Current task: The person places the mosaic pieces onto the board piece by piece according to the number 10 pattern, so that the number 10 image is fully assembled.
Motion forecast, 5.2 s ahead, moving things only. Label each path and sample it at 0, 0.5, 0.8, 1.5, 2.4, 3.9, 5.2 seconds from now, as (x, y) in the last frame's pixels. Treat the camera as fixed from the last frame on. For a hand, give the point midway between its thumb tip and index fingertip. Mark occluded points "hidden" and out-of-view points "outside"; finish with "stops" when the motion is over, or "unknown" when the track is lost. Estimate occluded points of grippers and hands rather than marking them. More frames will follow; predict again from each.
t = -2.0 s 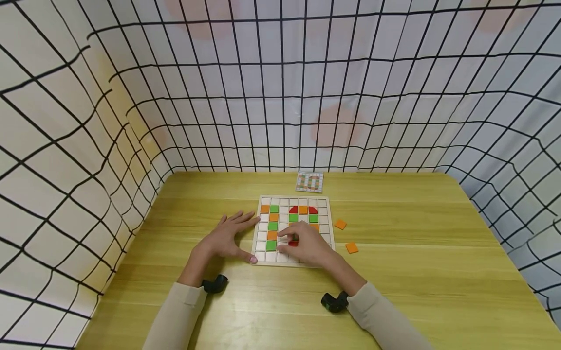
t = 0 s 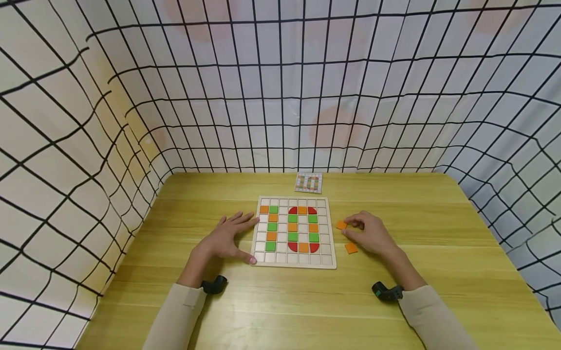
orange square mosaic tile: (341, 226) (338, 223) (325, 224) (282, 235) (259, 247) stops
right hand: (347, 227) (343, 225) (330, 226) (288, 238) (264, 247) (286, 241) (352, 242)

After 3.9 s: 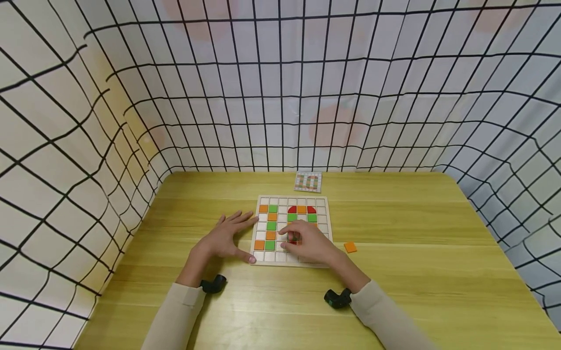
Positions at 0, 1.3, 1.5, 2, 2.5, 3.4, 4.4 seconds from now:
orange square mosaic tile: (351, 247) (351, 247) (351, 247) (350, 246) (344, 239) (304, 238) (281, 245)
right hand: (285, 241) (351, 241) (353, 243) (353, 245) (347, 240) (308, 239) (287, 247)

